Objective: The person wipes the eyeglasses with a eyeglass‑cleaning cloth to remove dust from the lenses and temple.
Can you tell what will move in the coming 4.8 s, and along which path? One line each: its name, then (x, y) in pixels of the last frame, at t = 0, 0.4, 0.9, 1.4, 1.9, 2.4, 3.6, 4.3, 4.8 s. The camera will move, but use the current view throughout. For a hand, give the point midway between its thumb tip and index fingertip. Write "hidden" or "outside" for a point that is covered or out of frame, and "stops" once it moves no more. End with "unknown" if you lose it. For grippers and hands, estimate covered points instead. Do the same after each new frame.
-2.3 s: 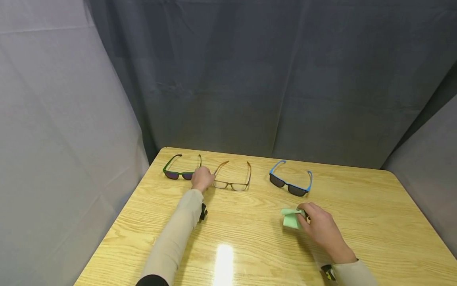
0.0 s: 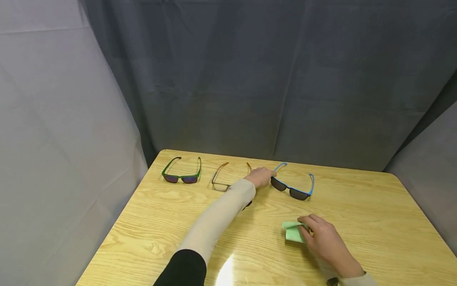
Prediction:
blue-framed sunglasses: (288, 187) (290, 190) (295, 191) (297, 191) (304, 186) (295, 175) (279, 195) stops
light green cleaning cloth: (294, 231) (295, 231) (296, 231) (297, 230) (301, 229) (303, 226) (313, 208) (306, 200) (298, 189)
left hand: (277, 177) (277, 181) (282, 184) (287, 186) (290, 180) (277, 175) (260, 192) stops
right hand: (302, 222) (304, 222) (305, 223) (307, 224) (311, 222) (314, 218) (323, 199) (308, 200) (308, 196)

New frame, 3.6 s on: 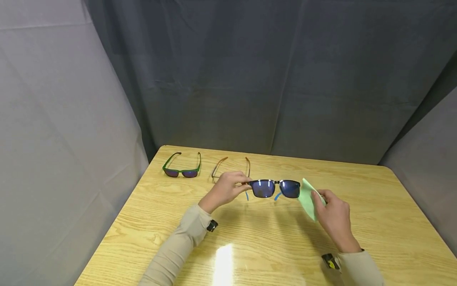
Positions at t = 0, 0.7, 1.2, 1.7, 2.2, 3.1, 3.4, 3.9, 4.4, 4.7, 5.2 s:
light green cleaning cloth: (309, 199) (302, 191) (295, 181) (293, 179) (289, 178) (288, 180) (286, 181) (282, 181) (275, 183) (274, 183) (272, 185)
left hand: (258, 184) (258, 184) (258, 183) (259, 182) (260, 182) (263, 184) stops
right hand: (319, 190) (304, 191) (304, 187) (300, 186) (296, 187) (293, 189) (292, 189) (286, 191) (281, 192) (280, 192) (277, 194)

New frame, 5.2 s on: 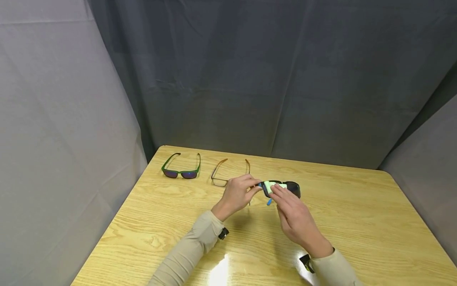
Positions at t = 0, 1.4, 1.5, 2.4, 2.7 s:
blue-framed sunglasses: (279, 188) (271, 179) (271, 180) (275, 192) (277, 194)
light green cleaning cloth: (273, 188) (289, 207) (292, 205) (307, 197) (305, 198)
left hand: (268, 185) (254, 178) (253, 179) (257, 185) (259, 188)
right hand: (279, 197) (297, 204) (301, 202) (316, 192) (310, 190)

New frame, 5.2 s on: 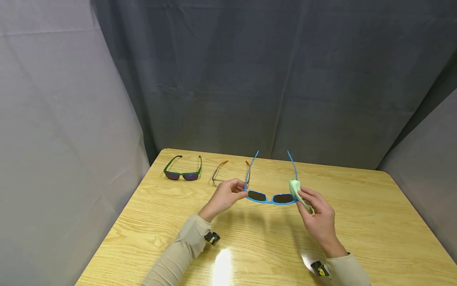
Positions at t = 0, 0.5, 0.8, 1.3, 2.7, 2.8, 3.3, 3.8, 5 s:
blue-framed sunglasses: (270, 198) (271, 196) (272, 195) (272, 193) (276, 191) stops
light green cleaning cloth: (298, 192) (298, 189) (301, 190) (296, 192) (289, 192) (287, 192) (285, 193) (287, 193) (293, 189)
left hand: (254, 189) (255, 189) (257, 189) (258, 189) (264, 188) (264, 188) (265, 187) (265, 186) (268, 189)
right hand: (303, 195) (304, 194) (301, 192) (298, 197) (291, 195) (290, 194) (289, 195) (292, 199) (297, 193)

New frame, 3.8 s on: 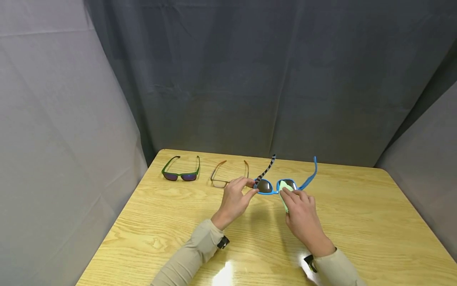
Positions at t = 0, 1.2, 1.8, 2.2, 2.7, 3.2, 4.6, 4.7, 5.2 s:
blue-framed sunglasses: (276, 188) (278, 190) (279, 192) (274, 190) (274, 187) (276, 192) (282, 196) stops
light green cleaning cloth: (286, 192) (292, 188) (286, 191) (284, 196) (286, 192) (281, 189) (274, 198) stops
right hand: (290, 198) (296, 192) (293, 192) (289, 195) (292, 190) (292, 191) (282, 201) stops

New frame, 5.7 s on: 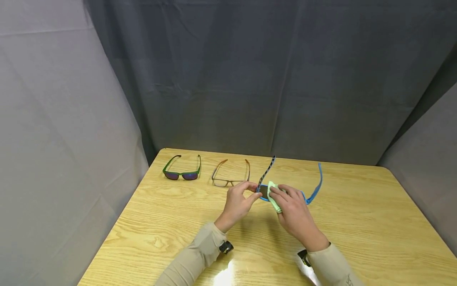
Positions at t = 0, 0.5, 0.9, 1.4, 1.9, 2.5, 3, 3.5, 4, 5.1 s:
blue-framed sunglasses: (281, 195) (280, 195) (279, 195) (278, 196) (276, 195) (273, 193) (264, 187) (260, 187) (263, 191) (268, 194)
light green cleaning cloth: (273, 196) (271, 195) (268, 195) (266, 195) (263, 195) (263, 198) (269, 207) (282, 213) (298, 200) (296, 193)
left hand: (266, 190) (265, 188) (264, 187) (262, 186) (262, 186) (258, 185) (251, 181) (246, 180) (249, 183) (254, 186)
right hand: (280, 198) (277, 197) (274, 197) (272, 196) (270, 197) (268, 197) (274, 204) (286, 206) (305, 193) (303, 188)

